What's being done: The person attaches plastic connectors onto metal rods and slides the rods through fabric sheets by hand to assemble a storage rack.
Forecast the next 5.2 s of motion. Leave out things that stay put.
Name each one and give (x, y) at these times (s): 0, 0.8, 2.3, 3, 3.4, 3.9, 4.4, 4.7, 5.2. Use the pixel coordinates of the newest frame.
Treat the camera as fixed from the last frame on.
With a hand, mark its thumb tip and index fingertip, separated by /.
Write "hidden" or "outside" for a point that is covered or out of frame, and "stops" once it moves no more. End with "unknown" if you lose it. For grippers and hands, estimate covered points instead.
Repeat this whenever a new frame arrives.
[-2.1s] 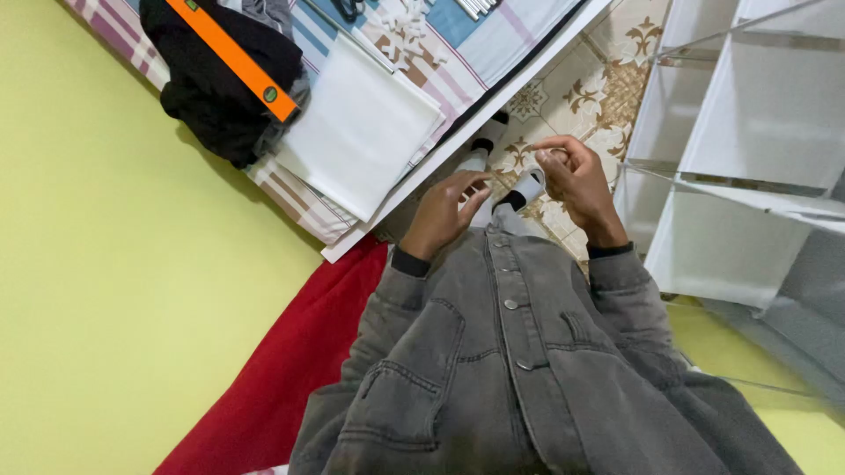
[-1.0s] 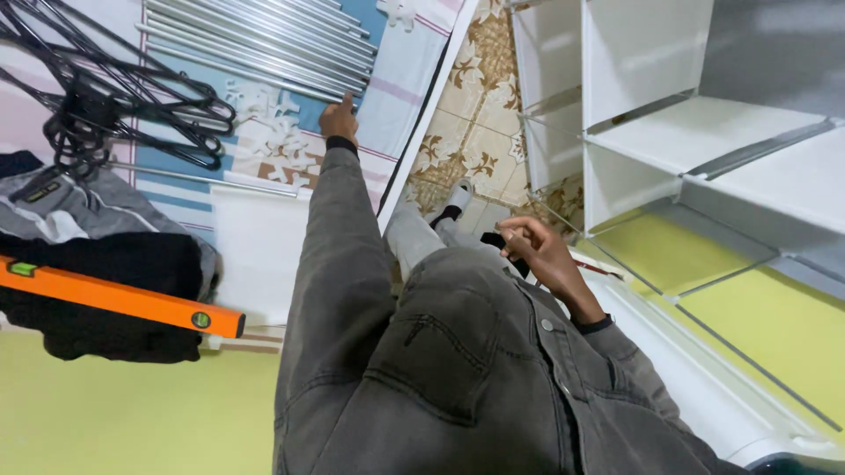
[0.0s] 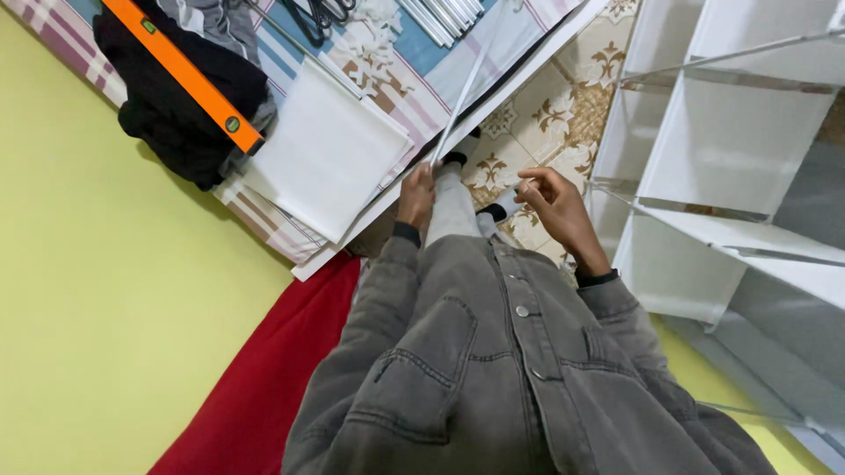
silver metal rod: (462, 99) (535, 164) (538, 104) (526, 96) (531, 64) (557, 82) (645, 112) (636, 157) (628, 177)
white plastic connector: outside outside outside outside (443, 10) (413, 65) (425, 54) (441, 57) (473, 104)
left hand: (427, 164)/(441, 165) (431, 156)/(438, 162) outside outside outside (420, 43)/(420, 50) (446, 62)/(446, 72) (471, 69)/(461, 81) (502, 108)/(481, 128)
right hand: (522, 187)/(520, 176) (635, 162)/(617, 157) (545, 164)/(548, 165) (543, 153)/(541, 148) (557, 142)/(551, 125) (624, 126)/(602, 113) (767, 204)/(721, 177) (770, 235)/(737, 215) (768, 229)/(742, 216)

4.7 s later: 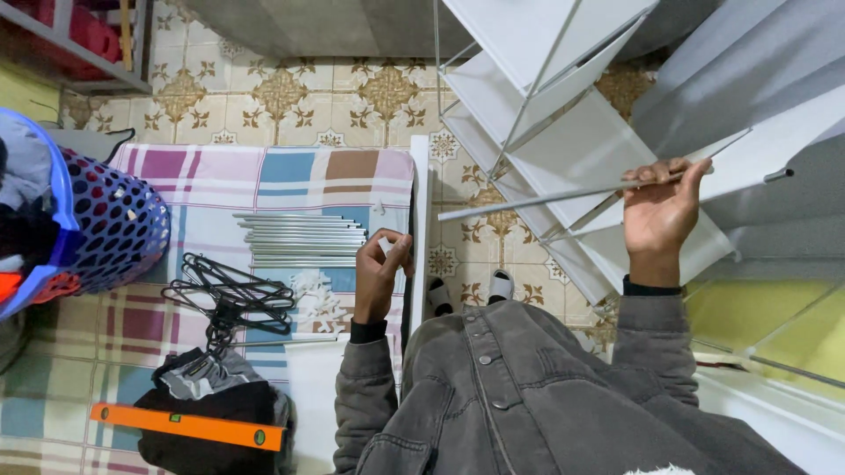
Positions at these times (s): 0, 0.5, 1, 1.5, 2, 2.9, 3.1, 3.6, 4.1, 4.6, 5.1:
silver metal rod: (568, 195) (570, 213) (566, 207) (572, 212) (572, 224) (581, 223) (576, 229) (596, 244) (596, 255) (576, 252) (563, 228)
white plastic connector: (387, 247) (431, 253) (428, 257) (440, 260) (443, 258) (464, 298) (465, 304) (478, 307) (491, 310) (478, 282) (478, 297)
left hand: (407, 240)/(409, 249) (448, 242)/(446, 262) (447, 239)/(446, 259) (460, 238)/(451, 256) (468, 224)/(465, 246) (478, 259)/(471, 278) (474, 256)/(484, 272) (504, 263)/(501, 297) (519, 263)/(499, 297) (468, 235)/(475, 256) (446, 268)/(469, 280)
right hand: (713, 166)/(675, 173) (714, 160)/(685, 168) (705, 136)/(676, 147) (708, 156)/(682, 162) (710, 176)/(684, 191) (685, 158)/(669, 161) (688, 161)/(676, 170) (697, 172)/(691, 186) (693, 191)/(682, 200) (692, 211)/(687, 220) (650, 160)/(647, 169)

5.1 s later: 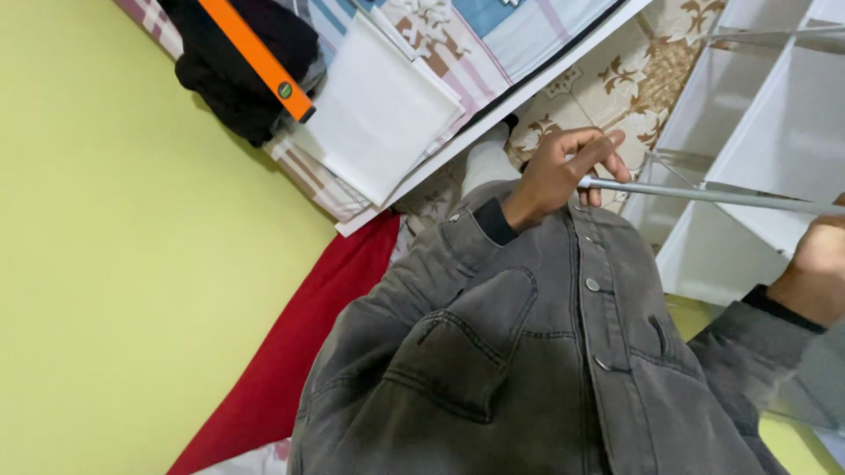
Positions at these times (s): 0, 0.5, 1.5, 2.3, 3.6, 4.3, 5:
silver metal rod: (726, 198) (704, 180) (695, 181) (785, 184) (693, 191) (679, 179) (836, 88)
white plastic connector: (582, 182) (563, 189) (555, 153) (655, 188) (626, 143) (604, 131) (639, 164)
left hand: (613, 136)/(612, 171) (587, 148)/(590, 178) (585, 102)/(569, 138) (682, 167)/(650, 181) (663, 85)/(605, 129) (629, 76)/(587, 119) (662, 132)/(642, 155)

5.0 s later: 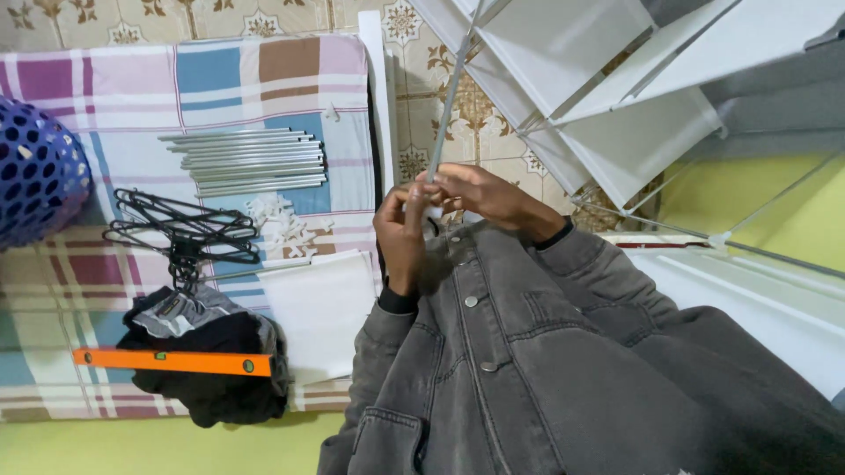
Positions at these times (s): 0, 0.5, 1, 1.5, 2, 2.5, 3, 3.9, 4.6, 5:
silver metal rod: (453, 86) (421, 116) (382, 150) (404, 134) (416, 133) (413, 139) (385, 169) (433, 191) (438, 200) (440, 191)
white plastic connector: (432, 208) (452, 206) (458, 189) (486, 172) (481, 171) (482, 170) (478, 144) (555, 209) (559, 199) (566, 191)
white plastic connector: (331, 115) (331, 115) (331, 115) (331, 115) (312, 104) (349, 175) (347, 237) (296, 169) (301, 193) (297, 189)
left hand: (416, 188)/(428, 203) (464, 203)/(416, 158) (414, 201)/(417, 187) (347, 130)/(318, 115) (321, 107)/(309, 96) (340, 159)/(338, 156) (337, 235)/(334, 237) (307, 166)/(314, 171) (316, 187)/(317, 192) (312, 187)/(317, 191)
right hand: (444, 176)/(422, 185) (445, 187)/(433, 161) (436, 187)/(427, 167) (461, 163)/(463, 159) (459, 160)/(461, 159) (459, 165)/(460, 158) (448, 139)/(450, 141) (548, 177)/(533, 176) (548, 166)/(534, 165) (553, 160)/(540, 159)

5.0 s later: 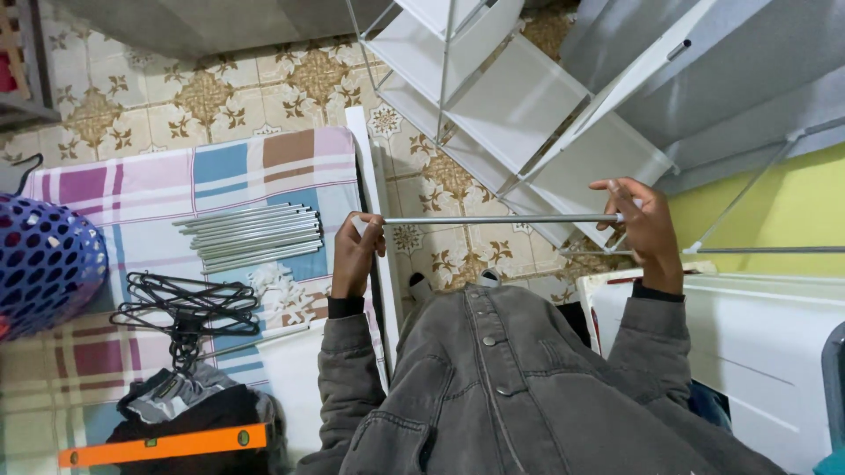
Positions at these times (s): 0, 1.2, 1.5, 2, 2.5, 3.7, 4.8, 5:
silver metal rod: (499, 219) (516, 225) (526, 229) (547, 235) (542, 236) (561, 225) (519, 227) (496, 229)
white plastic connector: (626, 214) (651, 217) (659, 223) (686, 222) (677, 215) (727, 196) (653, 172) (631, 186)
white plastic connector: (362, 223) (377, 232) (383, 227) (402, 239) (403, 249) (409, 253) (388, 276) (373, 267)
left hand: (378, 219)/(380, 224) (401, 222)/(392, 233) (403, 222)/(396, 233) (418, 234)/(412, 248) (417, 223)/(433, 241) (397, 202)/(435, 229) (360, 238)/(407, 249) (329, 238)/(380, 229)
right hand: (610, 183)/(594, 186) (641, 180)/(619, 187) (651, 184)/(627, 190) (680, 185)/(658, 191) (675, 170)/(648, 189) (724, 168)/(698, 188) (641, 133)/(615, 158) (633, 139)/(597, 163)

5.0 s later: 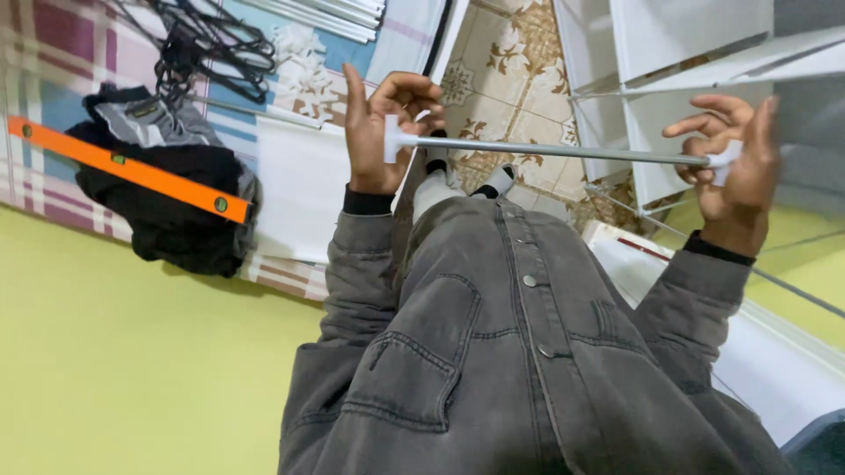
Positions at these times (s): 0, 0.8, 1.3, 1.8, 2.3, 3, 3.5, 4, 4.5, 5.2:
silver metal rod: (557, 150) (576, 175) (586, 177) (595, 177) (564, 130) (509, 98) (532, 17) (487, 68) (450, 75) (453, 82)
white plastic connector: (723, 161) (736, 190) (747, 194) (741, 201) (702, 177) (638, 136) (589, 110) (531, 137) (504, 144) (505, 144)
white plastic connector: (396, 139) (409, 160) (415, 160) (428, 150) (416, 82) (377, 65) (401, 30) outside (392, 14) (396, 32)
left hand: (348, 73)/(420, 91) (426, 100)/(441, 139) (432, 99)/(432, 146) (447, 91)/(445, 138) (400, 65)/(430, 74) (371, 110)/(379, 101) (373, 153)/(386, 147) (363, 114)/(374, 111) (341, 42)/(348, 39) (353, 13)/(356, 19)
right hand: (774, 107)/(700, 116) (759, 133)/(713, 134) (790, 137)/(734, 149) (783, 150)/(732, 158) (731, 128)/(696, 136) (649, 94)/(627, 98) (595, 70)/(581, 62) (522, 114)/(519, 93) (496, 119)/(495, 104) (499, 112)/(494, 105)

